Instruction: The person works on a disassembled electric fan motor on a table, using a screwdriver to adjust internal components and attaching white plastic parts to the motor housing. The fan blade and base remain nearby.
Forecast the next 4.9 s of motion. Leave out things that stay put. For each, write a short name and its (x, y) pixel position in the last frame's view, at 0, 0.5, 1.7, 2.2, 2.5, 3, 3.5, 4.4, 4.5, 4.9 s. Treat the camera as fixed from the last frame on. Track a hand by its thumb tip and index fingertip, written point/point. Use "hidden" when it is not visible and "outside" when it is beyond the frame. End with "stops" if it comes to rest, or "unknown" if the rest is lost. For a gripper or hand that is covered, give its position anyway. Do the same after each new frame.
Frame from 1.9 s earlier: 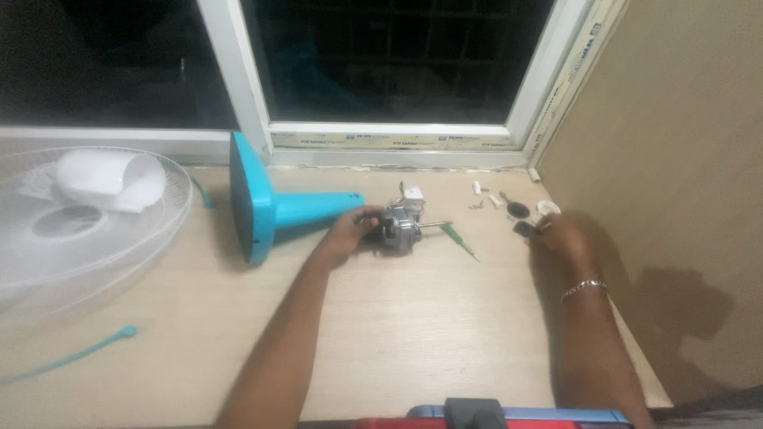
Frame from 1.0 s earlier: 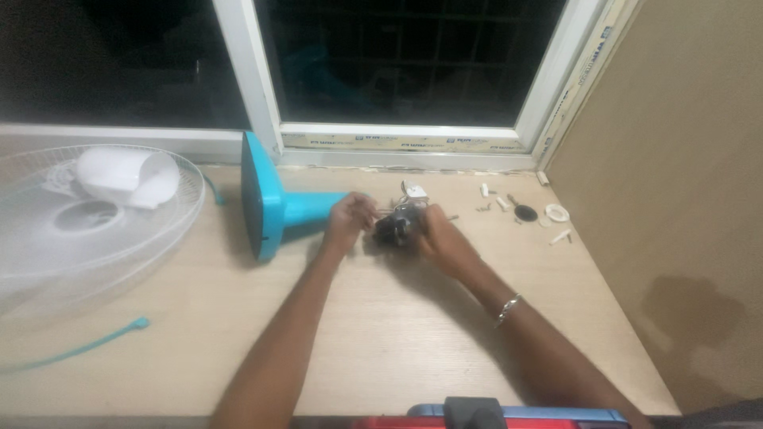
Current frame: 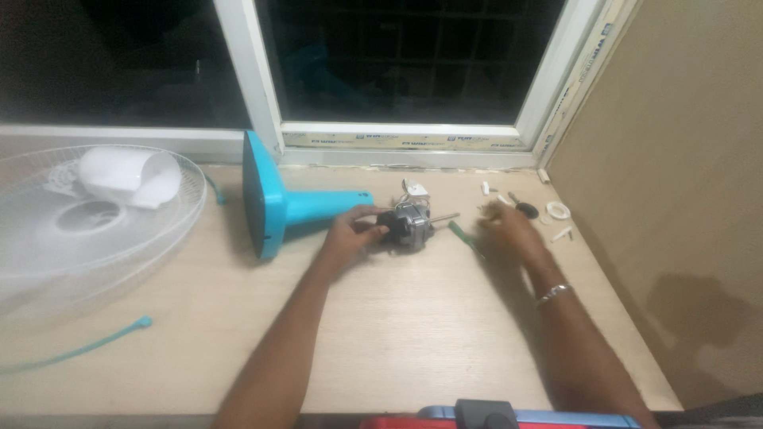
black plastic gearbox cover: (392, 225) (448, 263) stops
white plastic shaft pin: (560, 235) hidden (442, 224) (406, 205) (397, 189) (395, 206) (402, 212) (395, 204) stops
small white plastic gear: (547, 220) (547, 220) (547, 220) (537, 216) (532, 213) (418, 197) (418, 203) (416, 197) (416, 197) (408, 202)
left hand: (386, 231)/(385, 213) (443, 268)/(451, 248) (442, 233)/(441, 223) (423, 215)/(419, 202) (403, 205)/(395, 187) (393, 211)/(392, 199) (401, 220)/(398, 212) (390, 212)/(388, 204) stops
right hand: (483, 210)/(477, 214) (549, 233)/(559, 239) (452, 235)/(446, 230) (536, 222)/(535, 207) (532, 211)/(532, 210) (422, 203)/(423, 188) (422, 210)/(419, 192) (420, 207)/(417, 188) (419, 204)/(416, 186) (414, 210)/(407, 189)

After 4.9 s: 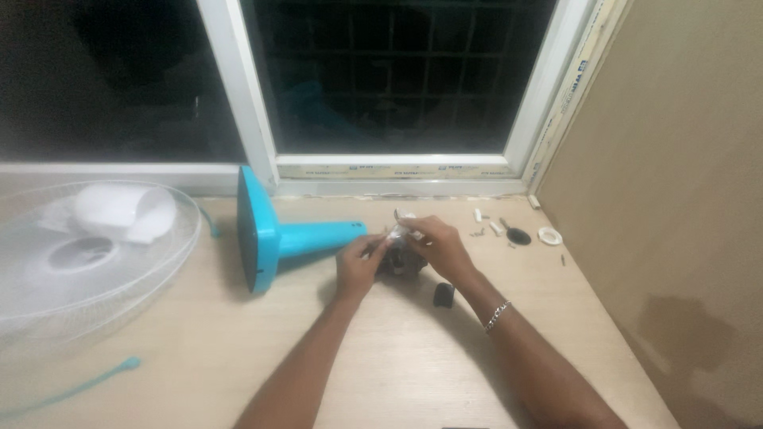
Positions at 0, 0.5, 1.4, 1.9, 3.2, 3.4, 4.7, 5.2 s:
small white plastic gear: (401, 234) (398, 237) (402, 237) (418, 227) (399, 235) (397, 236) (397, 234) (395, 242)

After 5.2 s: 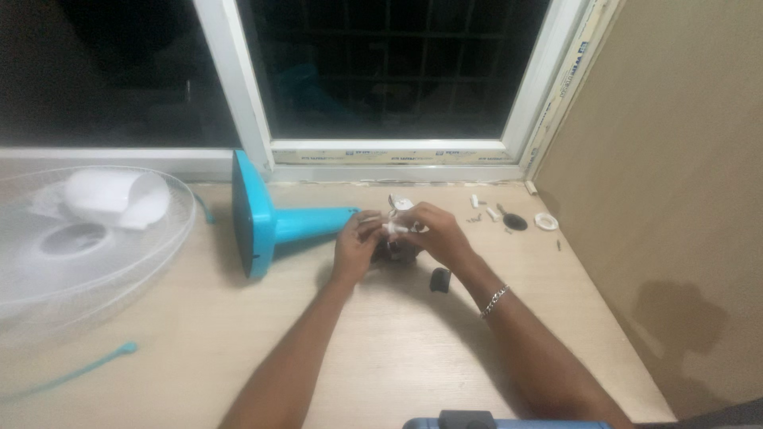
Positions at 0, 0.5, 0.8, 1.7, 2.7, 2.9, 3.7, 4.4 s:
left hand: (382, 231)/(379, 215) (382, 234)/(385, 222) (378, 230)/(380, 222) (367, 224)/(373, 215) (382, 232)/(380, 223) (382, 230)/(381, 223) (380, 230)/(381, 219) (372, 226)/(372, 217)
right hand: (398, 234)/(399, 220) (387, 238)/(393, 223) (393, 235)/(394, 216) (400, 233)/(400, 212) (394, 230)/(393, 215) (401, 224)/(399, 214) (396, 230)/(392, 214) (401, 223)/(398, 202)

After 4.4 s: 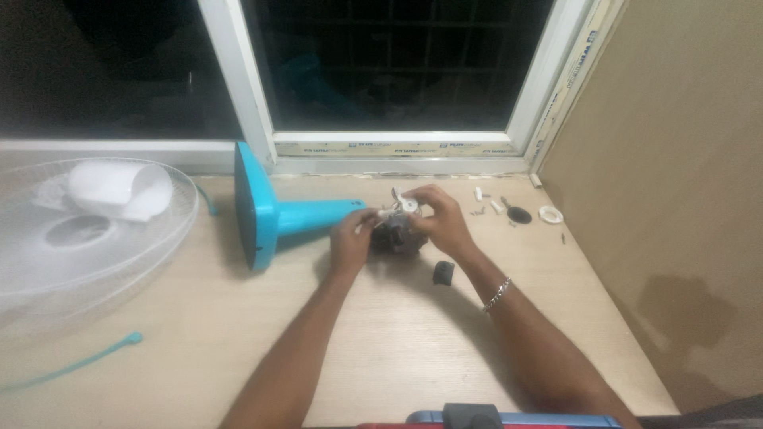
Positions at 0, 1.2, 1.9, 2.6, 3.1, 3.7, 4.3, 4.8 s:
white plastic shaft pin: (386, 213) (391, 210) (390, 213) (397, 223) (402, 222) (389, 242) stops
small white plastic gear: hidden (400, 210) (399, 213) (389, 222) (396, 221) (386, 242) stops
left hand: (375, 218)/(375, 210) (370, 216)/(373, 207) (372, 217)/(373, 209) (377, 226)/(381, 208) (387, 254)/(378, 220) (377, 256)/(379, 221) (376, 257)/(376, 228) (378, 257)/(375, 229)
right hand: (404, 215)/(401, 194) (405, 220)/(404, 202) (406, 220)/(398, 203) (392, 229)/(386, 213) (406, 228)/(405, 219) (396, 253)/(399, 250) (387, 254)/(394, 250) (381, 253)/(385, 252)

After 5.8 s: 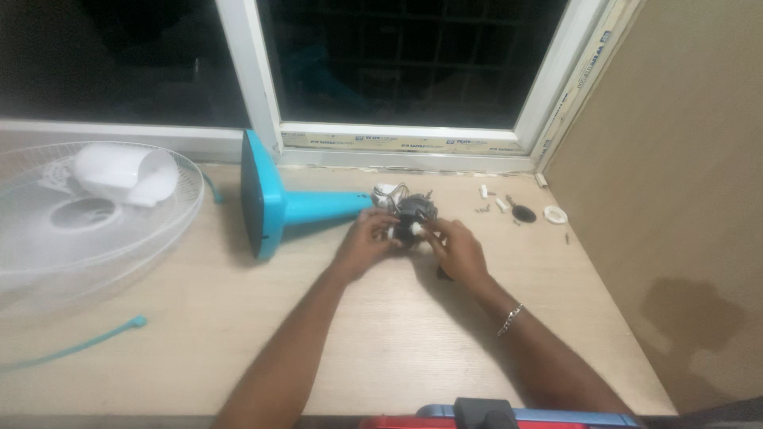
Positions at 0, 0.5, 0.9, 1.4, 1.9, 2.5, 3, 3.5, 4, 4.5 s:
left hand: (406, 246)/(403, 223) (406, 246)/(400, 220) (402, 245)/(395, 212) (388, 244)/(391, 220) (414, 241)/(421, 220) (407, 225)/(402, 221) (376, 229)/(377, 198) (388, 238)/(393, 219) stops
right hand: (423, 237)/(422, 228) (428, 236)/(428, 229) (423, 236)/(423, 228) (422, 239)/(421, 233) (427, 224)/(419, 228) (413, 236)/(410, 227) (422, 242)/(423, 236) (408, 254)/(414, 247) (414, 247)/(410, 240) (413, 246)/(410, 239)

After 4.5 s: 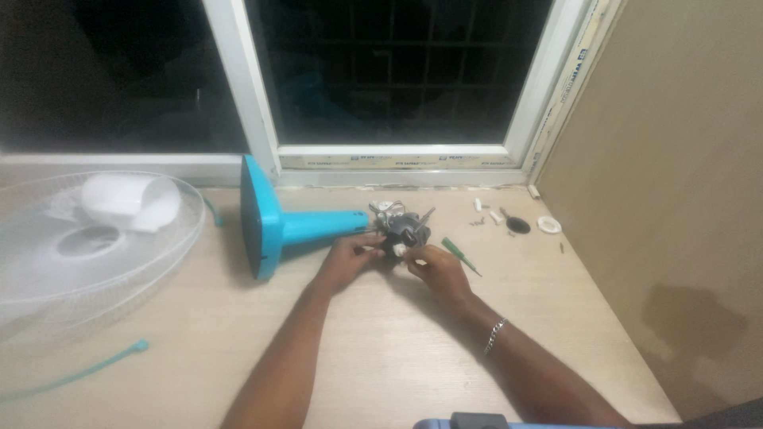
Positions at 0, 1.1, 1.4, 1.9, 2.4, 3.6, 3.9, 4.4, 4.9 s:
black plastic gearbox cover: (439, 285) (439, 285) (439, 285) (439, 285) (439, 285) (439, 285) (442, 281) (427, 250) (391, 244)
white plastic shaft pin: (399, 250) (398, 249) (398, 249) (394, 247) (394, 249) (379, 241) stops
left hand: (381, 255)/(385, 239) (393, 267)/(385, 225) (398, 274)/(391, 236) (397, 264)/(379, 220) (411, 270)/(385, 230) (385, 243)/(384, 221) (387, 245)/(384, 223) (394, 265)/(385, 219) (389, 267)/(384, 241)
right hand: (408, 263)/(406, 256) (403, 256)/(403, 248) (393, 272)/(402, 260) (384, 268)/(393, 261) (412, 240)/(421, 232) (466, 253)/(472, 248) (444, 294)/(439, 275) (424, 265)/(419, 262) (404, 243)/(394, 239)

